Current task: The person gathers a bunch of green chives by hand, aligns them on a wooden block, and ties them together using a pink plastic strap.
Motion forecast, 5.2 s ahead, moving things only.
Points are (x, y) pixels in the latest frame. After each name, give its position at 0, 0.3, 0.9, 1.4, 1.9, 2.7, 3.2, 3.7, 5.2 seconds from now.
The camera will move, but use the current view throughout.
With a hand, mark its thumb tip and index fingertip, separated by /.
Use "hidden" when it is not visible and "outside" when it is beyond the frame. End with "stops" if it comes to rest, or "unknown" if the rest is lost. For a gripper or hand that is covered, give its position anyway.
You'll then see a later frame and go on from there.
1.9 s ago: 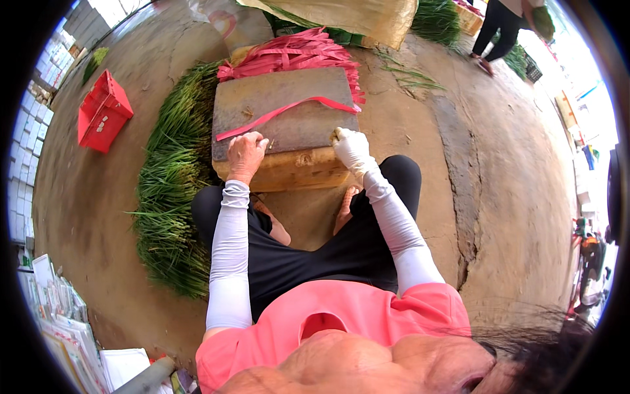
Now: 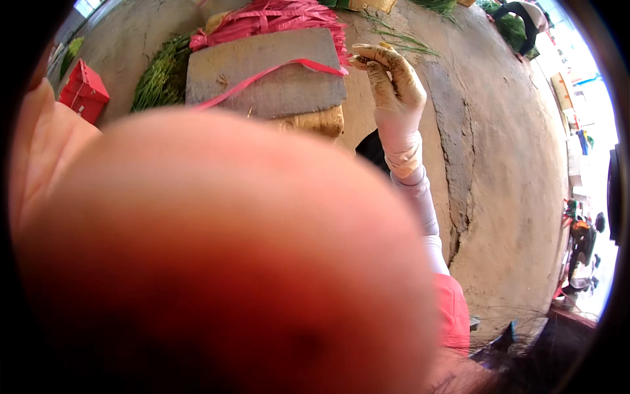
right hand: (367, 68)/(362, 56) (339, 104)/(334, 94) (529, 158)/(529, 131) (342, 92)/(314, 93) (314, 123)/(302, 124) (297, 142)/(297, 140) (292, 149)/(292, 149) (293, 151)/(292, 152) (283, 175)/(284, 176)

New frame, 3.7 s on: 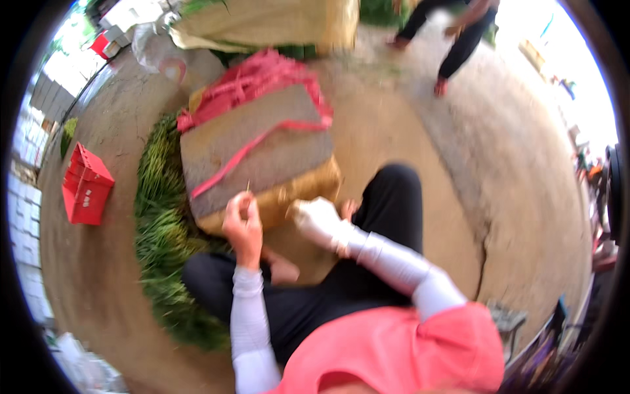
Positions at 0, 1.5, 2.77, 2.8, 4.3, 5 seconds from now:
left hand: (252, 201)/(249, 197) (259, 207)/(256, 202) (274, 207)/(266, 211) (275, 207)/(267, 212) (270, 211)/(269, 206) (278, 212)/(274, 213)
right hand: (298, 215)/(298, 215) (295, 239)/(296, 239) (298, 253)/(300, 253) (298, 253)/(300, 253) (297, 261)/(299, 259) (300, 264)/(301, 262)

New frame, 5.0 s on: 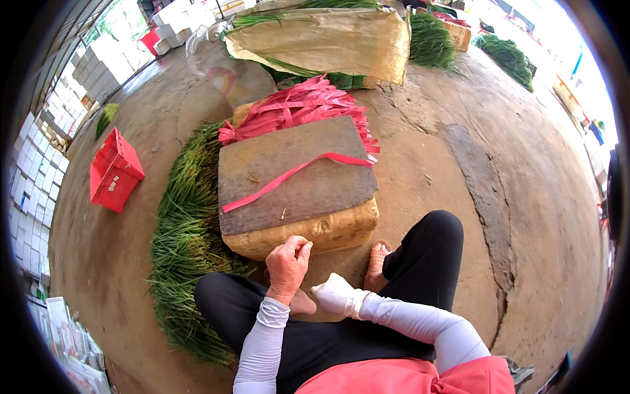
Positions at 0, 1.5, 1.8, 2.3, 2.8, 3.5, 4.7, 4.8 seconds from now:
pink plastic strap: (293, 170) (293, 170) (293, 170) (293, 170) (293, 170) (304, 188) (296, 196) (296, 196)
left hand: (309, 244)/(304, 245) (313, 249)/(312, 241) (314, 249)/(313, 243) (313, 248)/(312, 246) (310, 249)/(311, 246) (299, 227)/(279, 202) (282, 228)/(262, 206) (281, 226)/(263, 207)
right hand: (320, 299)/(322, 298) (319, 294)/(321, 294) (319, 295)/(322, 295) (321, 300)/(323, 297) (321, 299)/(323, 297) (323, 285)/(325, 283) (339, 202)/(341, 185) (340, 201)/(342, 184)

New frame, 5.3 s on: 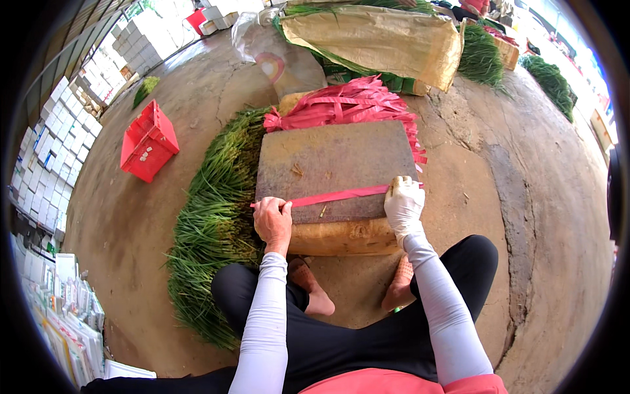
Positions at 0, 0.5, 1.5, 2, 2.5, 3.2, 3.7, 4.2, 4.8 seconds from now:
left hand: (290, 205)/(281, 203) (288, 206)/(252, 196) (285, 210)/(253, 201) (282, 209)/(249, 200) (282, 210)/(250, 200) (283, 211)/(251, 201) (283, 209)/(250, 202) (291, 212)/(270, 196) (219, 275)/(219, 276)
right hand: (392, 187)/(396, 185) (397, 192)/(414, 177) (403, 204)/(417, 191) (407, 202)/(418, 187) (404, 205)/(402, 200) (405, 204)/(404, 200) (384, 211)/(384, 197) (387, 208)/(386, 194) (298, 219)/(291, 208)

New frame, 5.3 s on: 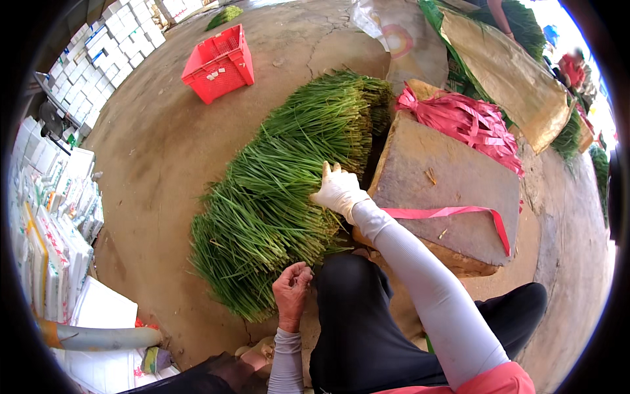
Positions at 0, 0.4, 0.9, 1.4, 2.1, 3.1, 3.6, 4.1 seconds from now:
bunch of green chives: (283, 180) (284, 180) (285, 183) (279, 195) (279, 197) (279, 200) (197, 179) (434, 174)
left hand: (308, 269)/(305, 263) (310, 227)/(299, 213) (289, 212)/(302, 224) (302, 218)/(302, 218) (302, 222)/(301, 222) (296, 237)/(297, 237) (209, 237)/(228, 198) (440, 225)/(444, 216)
right hand: (315, 196)/(330, 161) (308, 197)/(326, 189) (317, 222)/(326, 215) (326, 231)/(326, 215) (317, 240)/(312, 227) (318, 247)/(309, 237) (327, 238)/(319, 231) (431, 316)/(411, 294)

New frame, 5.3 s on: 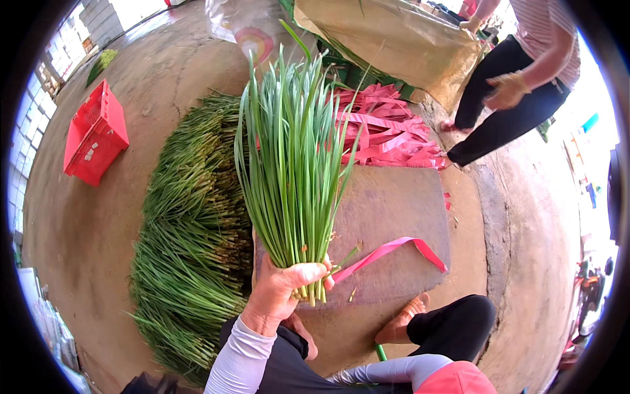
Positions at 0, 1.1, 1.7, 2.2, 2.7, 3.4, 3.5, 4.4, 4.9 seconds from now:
bunch of green chives: (293, 187) (228, 187) (231, 187) (468, 248) (492, 150) (337, 126) (312, 143) (237, 274) (266, 315)
left hand: (319, 271)/(323, 245) (260, 237)/(255, 226) (291, 268)/(284, 251) (378, 316)/(381, 283) (415, 303)/(400, 171) (395, 199)/(362, 140) (377, 192)/(335, 130) (164, 242)/(163, 235) (221, 308)/(209, 296)

